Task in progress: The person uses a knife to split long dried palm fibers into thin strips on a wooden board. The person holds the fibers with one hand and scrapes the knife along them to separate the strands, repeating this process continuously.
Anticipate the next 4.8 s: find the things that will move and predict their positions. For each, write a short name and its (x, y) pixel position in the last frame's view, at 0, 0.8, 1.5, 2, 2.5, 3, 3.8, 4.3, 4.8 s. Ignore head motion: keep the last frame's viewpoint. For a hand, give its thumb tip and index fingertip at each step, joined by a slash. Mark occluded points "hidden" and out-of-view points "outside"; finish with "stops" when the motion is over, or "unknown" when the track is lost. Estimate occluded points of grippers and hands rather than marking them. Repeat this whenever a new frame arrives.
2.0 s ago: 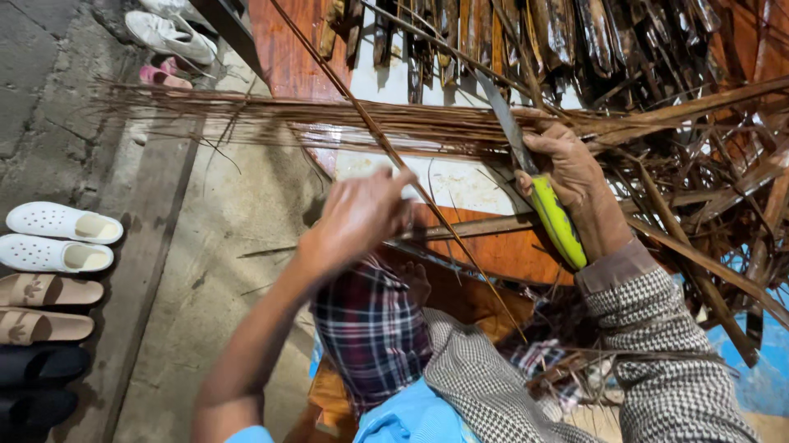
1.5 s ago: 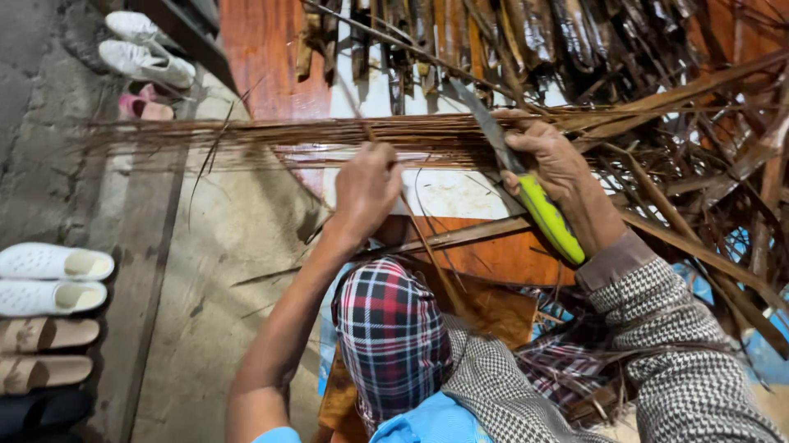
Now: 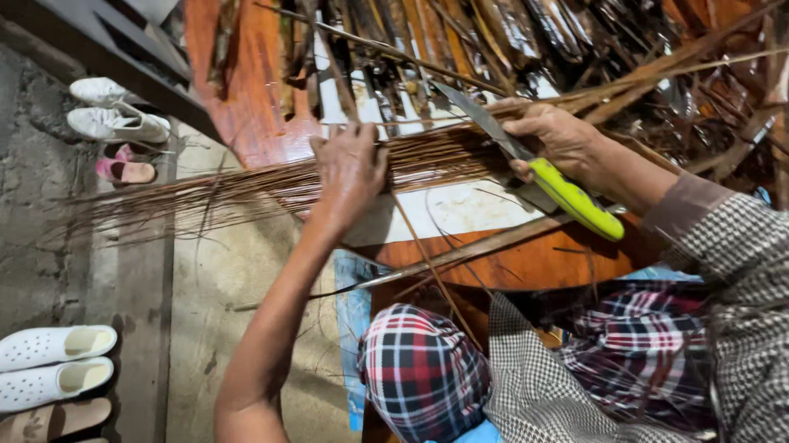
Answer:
knife with lime-green handle: (534, 165) (520, 177) (572, 181) (559, 166) (544, 163) (543, 168) (560, 172) (558, 175) (573, 161)
single thin palm fiber strip: hidden hidden hidden hidden hidden (495, 125) (509, 147) (506, 145) (466, 170)
left hand: (386, 154)/(375, 145) (394, 193)/(382, 185) (431, 159)/(427, 150) (479, 117)/(479, 119) (479, 115)/(477, 110) (493, 135)/(498, 132) (514, 148)/(516, 156) (505, 149)/(503, 153) (460, 180)/(458, 181)
right hand: (502, 129)/(487, 113) (488, 142)/(473, 124) (540, 143)/(546, 157) (538, 121)/(533, 123) (531, 121)/(524, 113) (525, 127)/(515, 112) (538, 130)/(536, 119) (540, 132)/(535, 119) (565, 116)/(562, 103)

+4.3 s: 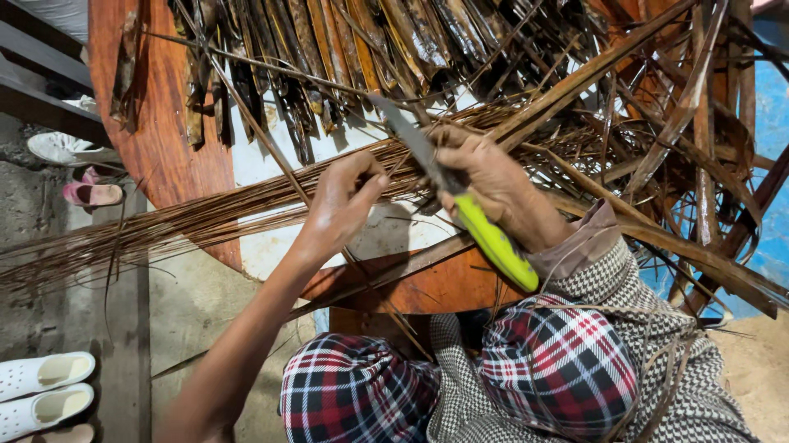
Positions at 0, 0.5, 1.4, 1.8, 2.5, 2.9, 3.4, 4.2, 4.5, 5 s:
knife with lime-green handle: (459, 197) (481, 177) (469, 195) (499, 172) (476, 192) (480, 194) (496, 174) (488, 179) (508, 169) (512, 163)
single thin palm fiber strip: (394, 171) (359, 200) (387, 184) (386, 196) (394, 164) (408, 165) (351, 214) (378, 187) (400, 180) (314, 210)
left hand: (387, 178)/(387, 182) (344, 214)/(345, 215) (385, 184)/(386, 184) (383, 198)/(382, 194) (390, 176)/(388, 175) (398, 175)/(397, 176) (343, 225)/(343, 229) (375, 194)/(376, 197) (393, 196)/(391, 192) (304, 226)/(302, 223)
right hand: (434, 153)/(429, 139) (466, 130)/(463, 116) (449, 149)/(446, 133) (486, 124)/(484, 111) (456, 150)/(449, 133) (453, 150)/(446, 141) (485, 130)/(480, 120) (473, 135)/(472, 118) (499, 125)/(498, 107) (504, 118)/(501, 104)

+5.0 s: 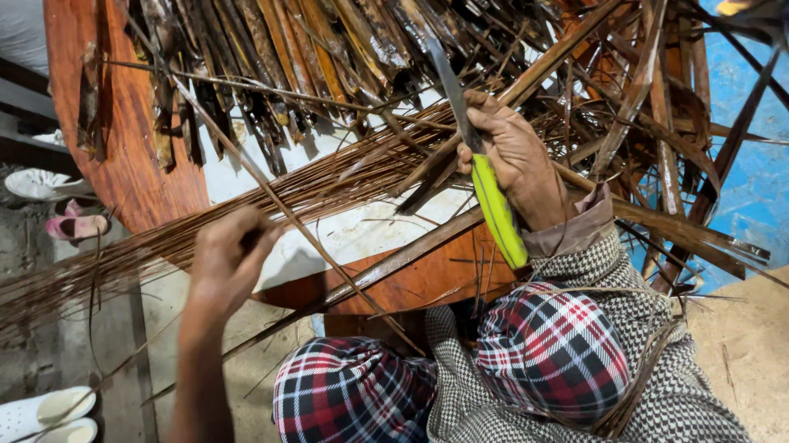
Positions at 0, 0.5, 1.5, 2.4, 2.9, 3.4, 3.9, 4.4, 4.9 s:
knife with lime-green handle: (478, 156) (448, 191) (476, 166) (469, 166) (477, 159) (477, 159) (470, 169) stops
single thin palm fiber strip: (286, 221) (376, 148) (288, 246) (400, 146) (379, 162) (346, 163) (389, 150) (381, 148) (390, 153)
left hand: (277, 238)/(275, 236) (371, 162)/(373, 163) (285, 253)/(283, 261) (392, 162)/(390, 164) (369, 175)/(372, 181) (338, 171)/(341, 171) (381, 159)/(386, 165) (372, 154)/(377, 163) (384, 156)/(391, 167)
right hand: (465, 112)/(461, 99) (422, 151)/(408, 132) (458, 124)/(450, 110) (453, 124)/(446, 107) (465, 117)/(461, 100) (466, 112)/(461, 95) (452, 132)/(446, 119) (445, 127)/(441, 110) (448, 129)/(438, 107)

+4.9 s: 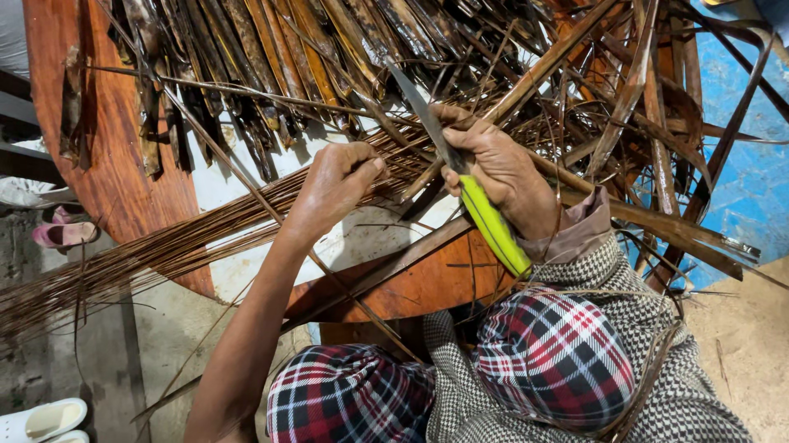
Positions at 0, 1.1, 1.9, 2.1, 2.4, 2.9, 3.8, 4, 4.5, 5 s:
knife with lime-green handle: (464, 175) (484, 156) (470, 174) (467, 176) (459, 184) (460, 184) (470, 179) (468, 178) (482, 161) (460, 182)
single thin palm fiber strip: (385, 159) (397, 153) (405, 149) (415, 135) (408, 129) (408, 129) (415, 144) (415, 144) (399, 145) (409, 136)
left hand: (379, 163)/(386, 173) (389, 155)/(394, 174) (394, 150)/(400, 156) (413, 137)/(416, 141) (417, 127)/(419, 137) (414, 136)/(416, 138) (413, 148)/(414, 151) (411, 148)/(414, 150) (393, 145)/(393, 154) (405, 144)/(406, 139)
right hand: (443, 133)/(433, 112) (475, 111)/(467, 93) (452, 129)/(450, 115) (446, 131)/(442, 115) (433, 141)/(426, 124) (434, 140)/(428, 123) (446, 136)/(439, 125) (445, 138)/(438, 125) (469, 113)/(461, 102) (439, 138)/(436, 122)

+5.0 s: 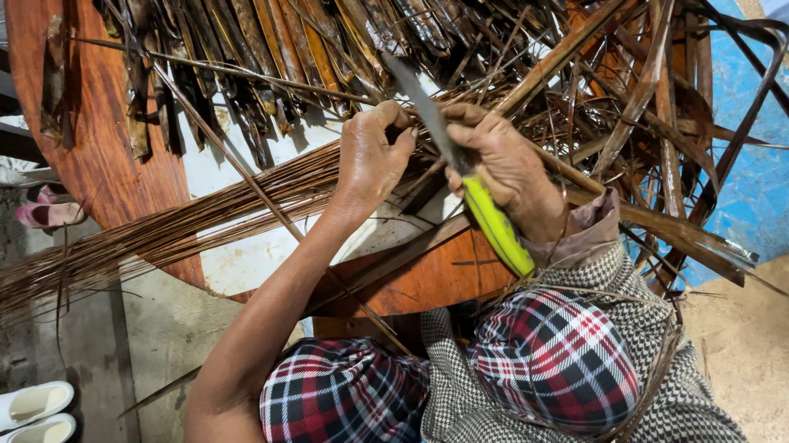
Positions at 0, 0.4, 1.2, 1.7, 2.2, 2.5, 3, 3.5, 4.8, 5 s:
knife with lime-green handle: (466, 175) (464, 181) (501, 142) (476, 168) (468, 172) (488, 150) (490, 158) (482, 162) (488, 149) (468, 171)
single thin palm fiber strip: (415, 124) (413, 127) (405, 128) (415, 117) (409, 114) (378, 81) (287, 41) (353, 112) (387, 134) (396, 133)
left hand: (411, 133)/(412, 128) (412, 136)/(420, 128) (397, 133)/(393, 144) (411, 129)/(411, 124) (394, 120)/(397, 133) (374, 94)/(381, 106) outside (332, 106)/(330, 110) (375, 143)/(380, 142) (387, 144)/(385, 141)
right hand: (447, 128)/(444, 111) (436, 134)/(429, 113) (504, 86)/(497, 64) (459, 116)/(448, 87) (454, 118)/(438, 96) (485, 95)/(474, 81) (479, 103)/(459, 89) (471, 111)/(456, 101) (490, 101)/(466, 84) (454, 129)/(445, 119)

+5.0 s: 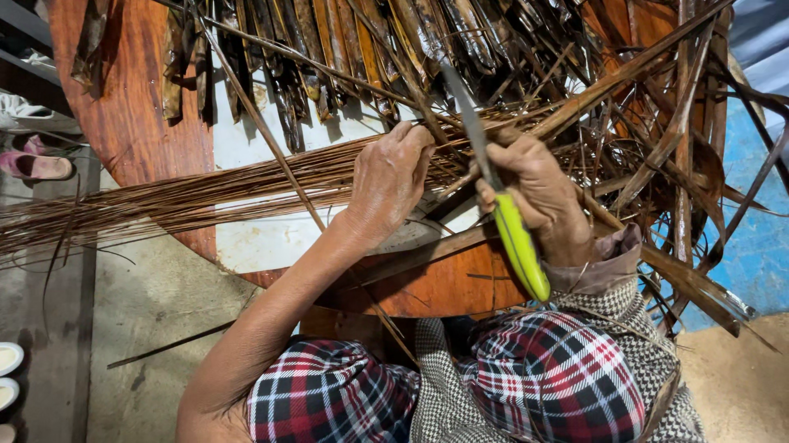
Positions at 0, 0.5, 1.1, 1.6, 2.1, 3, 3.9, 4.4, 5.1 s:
knife with lime-green handle: (498, 191) (497, 194) (533, 166) (490, 204) (486, 208) (524, 172) (512, 186) (528, 176) (511, 189)
single thin palm fiber strip: (436, 143) (440, 148) (412, 146) (430, 148) (432, 147) (400, 156) (437, 152) (404, 155) (431, 164)
left hand: (428, 152)/(428, 148) (431, 154)/(429, 154) (399, 156)/(399, 156) (421, 154)/(416, 158) (423, 150)/(419, 160) (386, 165)/(385, 163) (413, 165)/(419, 170) (387, 171)/(386, 171) (413, 178)/(414, 181)
right hand: (492, 148)/(484, 138) (485, 154)/(478, 141) (537, 124)/(536, 111) (473, 162)/(463, 145) (471, 170)/(460, 157) (529, 125)/(523, 118) (510, 143)/(503, 134) (531, 125)/(523, 114) (506, 142)/(498, 128)

